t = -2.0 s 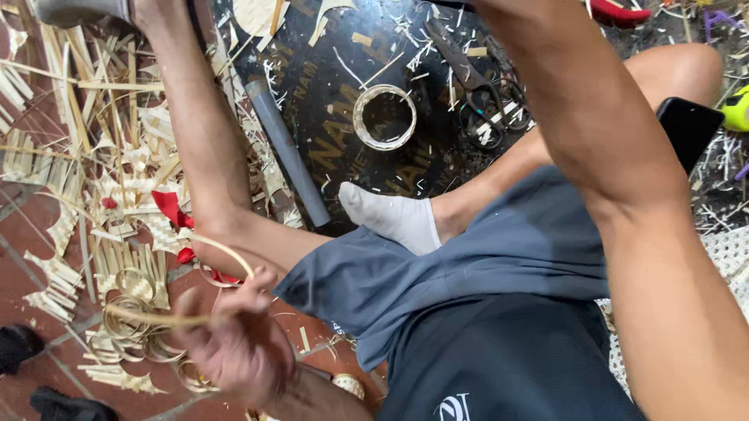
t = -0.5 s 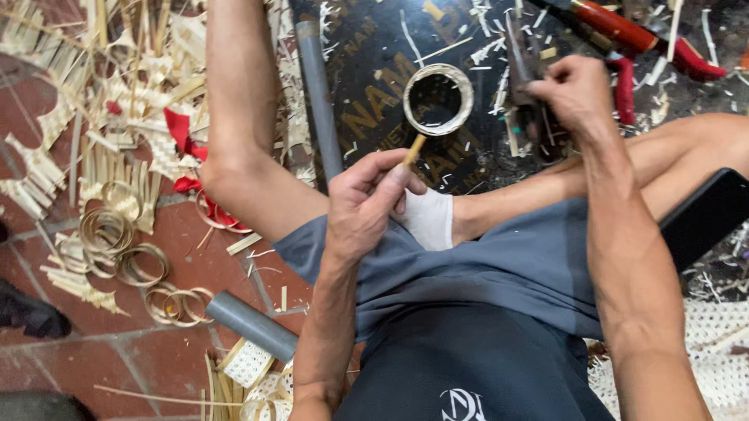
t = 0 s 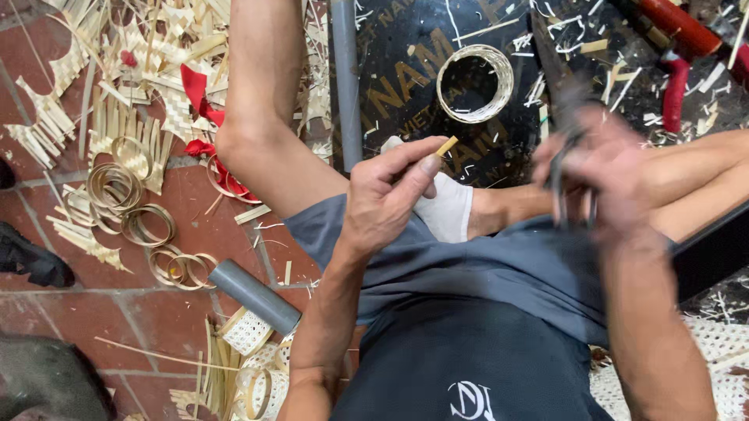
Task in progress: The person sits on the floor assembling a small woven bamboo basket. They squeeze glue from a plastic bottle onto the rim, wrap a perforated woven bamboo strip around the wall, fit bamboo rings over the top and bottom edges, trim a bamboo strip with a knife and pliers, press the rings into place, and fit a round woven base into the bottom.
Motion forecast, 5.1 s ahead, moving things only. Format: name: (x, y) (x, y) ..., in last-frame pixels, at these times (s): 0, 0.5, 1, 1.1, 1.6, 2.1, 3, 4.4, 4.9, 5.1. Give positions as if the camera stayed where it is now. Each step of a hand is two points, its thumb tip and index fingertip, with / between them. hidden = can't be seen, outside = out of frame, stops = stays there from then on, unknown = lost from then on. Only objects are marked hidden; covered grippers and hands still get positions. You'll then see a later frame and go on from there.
thin curved bamboo strip: (442, 150) (451, 164) (430, 192) (443, 192) (398, 161) (367, 163) (398, 242) (345, 165) (364, 176) (382, 176)
dark metal pliers: (570, 181) (493, 187) (493, 198) (494, 208) (485, 231) (480, 231) (501, 237) (459, 213) (459, 241) (456, 248)
left hand: (433, 163)/(444, 141) (447, 171)/(456, 155) (457, 187)/(461, 174) (459, 195)/(460, 184) (455, 219)/(451, 215) (450, 220)/(438, 218) (297, 157)/(323, 138) (427, 206)/(418, 199) (430, 247)/(413, 235) (429, 272)/(411, 247)
right hand: (567, 155)/(564, 117) (510, 220)/(507, 160) (494, 220)/(502, 167) (489, 230)/(486, 190) (478, 263)/(463, 239) (478, 247)/(487, 201) (485, 242)/(490, 213) (461, 230)/(459, 189) (460, 277)/(442, 254) (470, 286)/(446, 275)

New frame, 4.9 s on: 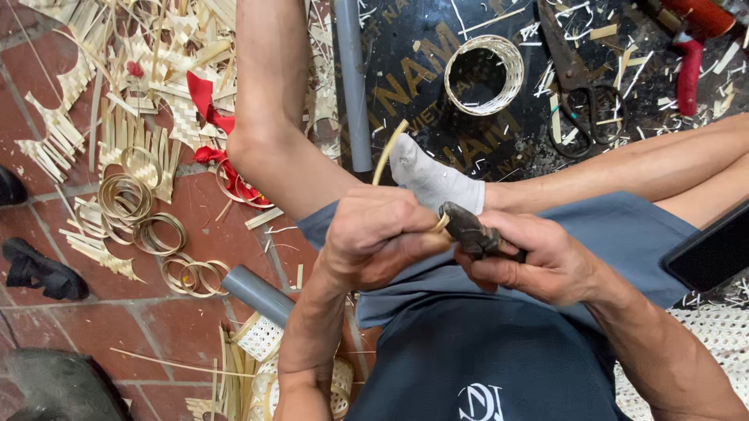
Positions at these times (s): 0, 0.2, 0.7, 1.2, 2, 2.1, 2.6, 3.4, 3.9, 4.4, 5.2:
perforated woven bamboo basket: (483, 76) (483, 76) (483, 76) (483, 76) (483, 76) (483, 76) (483, 76) (498, 109) (475, 99) (476, 124) (488, 121)
thin curved bamboo strip: (379, 173) (398, 173) (369, 163) (368, 159) (398, 161) (410, 157) (602, 175) (609, 170) (611, 167) (613, 170) (555, 171)
dark metal pliers: (477, 235) (474, 243) (484, 211) (467, 229) outside outside hidden hidden hidden hidden hidden
left hand: (449, 243)/(432, 231) (449, 267)/(429, 243) (456, 225)/(438, 218) (437, 219)/(420, 214) (264, 145)/(276, 127) (281, 134)/(291, 117) (443, 140)/(439, 120) (449, 110)/(452, 96) (468, 144)/(477, 129) (472, 99)/(480, 76) (413, 157)/(426, 138)
right hand: (479, 272)/(459, 250) (489, 280)/(463, 271) (478, 246)/(468, 209) (468, 255)/(439, 219) (576, 13)/(569, 0) (574, 63)/(551, 58) (747, 151)/(710, 161) outside/(732, 198) outside/(738, 187) outside/(746, 189) (682, 131)/(656, 130)

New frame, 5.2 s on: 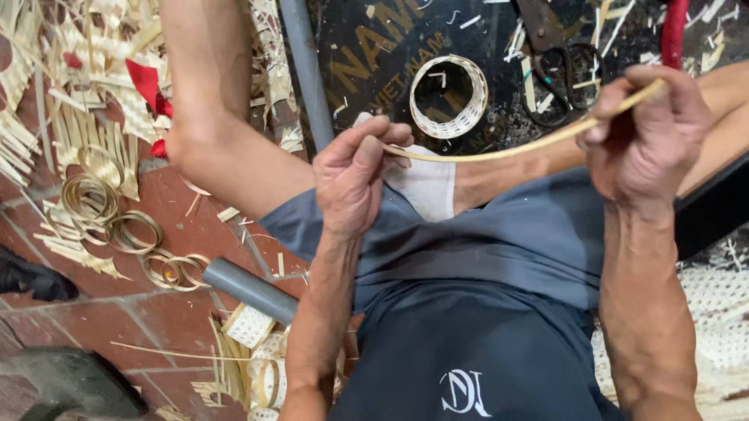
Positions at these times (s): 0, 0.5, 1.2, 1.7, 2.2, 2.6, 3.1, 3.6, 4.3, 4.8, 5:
perforated woven bamboo basket: (448, 97) (448, 97) (447, 96) (444, 96) (443, 102) (438, 109) (445, 106) (445, 108) (439, 109) stops
thin curved bamboo strip: (527, 146) (511, 153) (453, 61) (453, 63) (451, 65) (444, 82) (455, 94) (448, 72) (444, 76) (443, 84) (444, 76)
left hand: (374, 141)/(388, 118) (399, 163)/(410, 151) (427, 150)/(443, 135) (430, 145)/(445, 135) (436, 124)/(434, 126) (440, 140)/(437, 142) (450, 166)/(446, 158) (431, 145)/(431, 141) (427, 138)/(428, 141) (435, 152)/(431, 151) (426, 159)/(439, 141)
right hand: (666, 93)/(638, 92) (621, 121)/(591, 123) (474, 161)/(474, 150) (473, 159)/(476, 150) (475, 164)/(480, 153) (491, 161)/(491, 149) (502, 189)/(485, 172) (477, 179)/(470, 164) (481, 174)/(475, 159) (483, 169)/(472, 153) (485, 169)/(472, 153)

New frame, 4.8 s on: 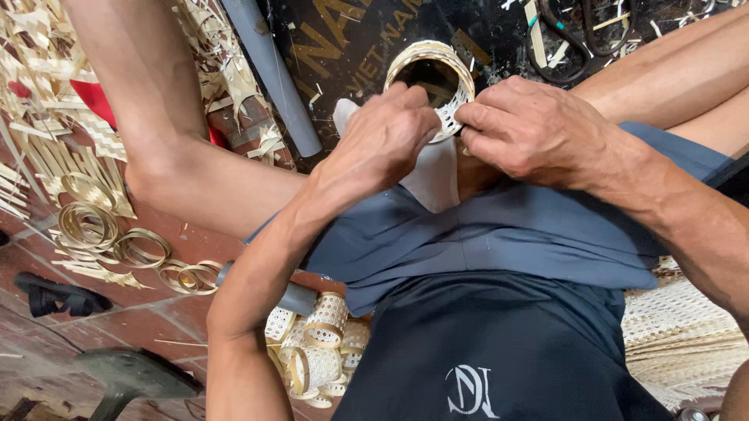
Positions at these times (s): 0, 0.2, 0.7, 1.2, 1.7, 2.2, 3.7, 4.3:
perforated woven bamboo basket: (431, 88) (431, 86) (416, 78) (422, 65) (422, 68) (420, 78) (409, 77) (407, 76)
thin curved bamboo strip: (431, 53) (430, 43) (416, 34) (421, 26) (420, 35) (417, 35) (404, 43) (404, 43)
left hand: (431, 135)/(427, 133) (422, 145)/(434, 122) (404, 141)/(417, 115) (415, 132)/(425, 111) (412, 140)/(421, 121) (407, 136)/(422, 117) (404, 139)/(412, 125) (403, 144)/(414, 124)
right hand: (488, 148)/(474, 132) (490, 148)/(473, 132) (472, 152)/(462, 136) (452, 121)/(437, 104) (430, 116)/(424, 96) (457, 146)/(439, 128) (438, 117)/(435, 117) (440, 118)/(437, 117)

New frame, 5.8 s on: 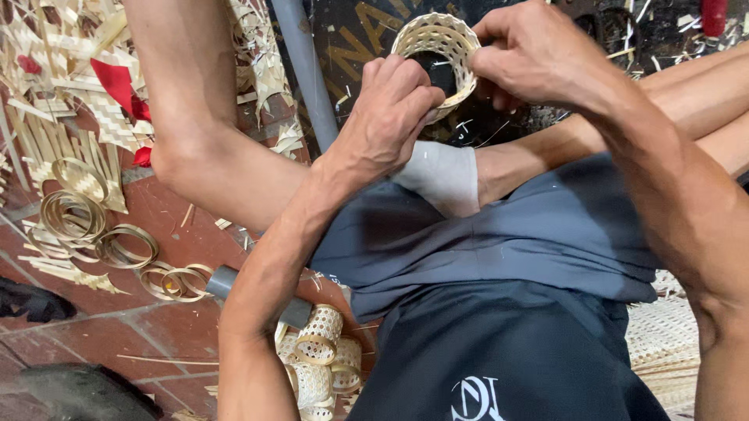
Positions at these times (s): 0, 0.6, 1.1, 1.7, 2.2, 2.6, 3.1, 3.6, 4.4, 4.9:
perforated woven bamboo basket: (435, 64) (436, 100) (440, 124) (436, 138) (432, 136) (437, 142) (442, 151) (450, 166) (435, 157) (441, 168)
thin curved bamboo strip: (433, 18) (405, 61) (440, 98) (437, 130) (430, 120) (438, 127) (439, 135) (453, 164) (433, 145) (443, 175)
left hand: (433, 116)/(442, 101) (420, 136)/(428, 118) (423, 194)/(441, 172) (424, 202)/(428, 186) (413, 202)/(422, 180) (419, 205)/(424, 184) (416, 210)/(420, 194) (409, 235)/(412, 222) (432, 212)/(418, 211) (411, 239)/(419, 214)
right hand: (470, 55)/(464, 44) (428, 48)/(438, 33) (473, 181)/(458, 165) (475, 184)/(471, 175) (483, 173)/(469, 165) (488, 171)/(473, 161) (486, 181)/(475, 172) (500, 206)/(486, 197) (472, 196)/(480, 189) (494, 215)/(488, 207)

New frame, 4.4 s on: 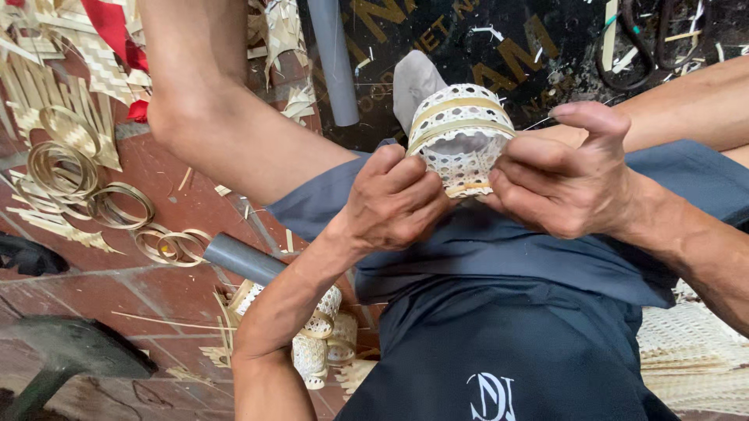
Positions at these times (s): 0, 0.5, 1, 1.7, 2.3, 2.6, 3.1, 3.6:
perforated woven bamboo basket: (461, 138) (467, 151) (461, 159) (447, 153) (436, 149) (439, 147) (446, 143) (454, 113)
thin curved bamboo strip: (460, 124) (468, 159) (461, 163) (445, 149) (432, 141) (435, 126) (441, 120) (450, 79)
left hand: (451, 198)/(437, 196) (426, 225)/(439, 199) (444, 215)/(430, 206) (425, 215)/(450, 185) (422, 202)/(439, 177) (428, 204)/(443, 177) (446, 203)/(453, 187) (480, 172)/(472, 147)
right hand: (496, 185)/(506, 177) (520, 207)/(515, 198) (510, 215)/(510, 207) (488, 201)/(497, 198) (477, 200)/(488, 192) (490, 192)/(488, 182) (497, 185)/(493, 179) (499, 131)/(510, 82)

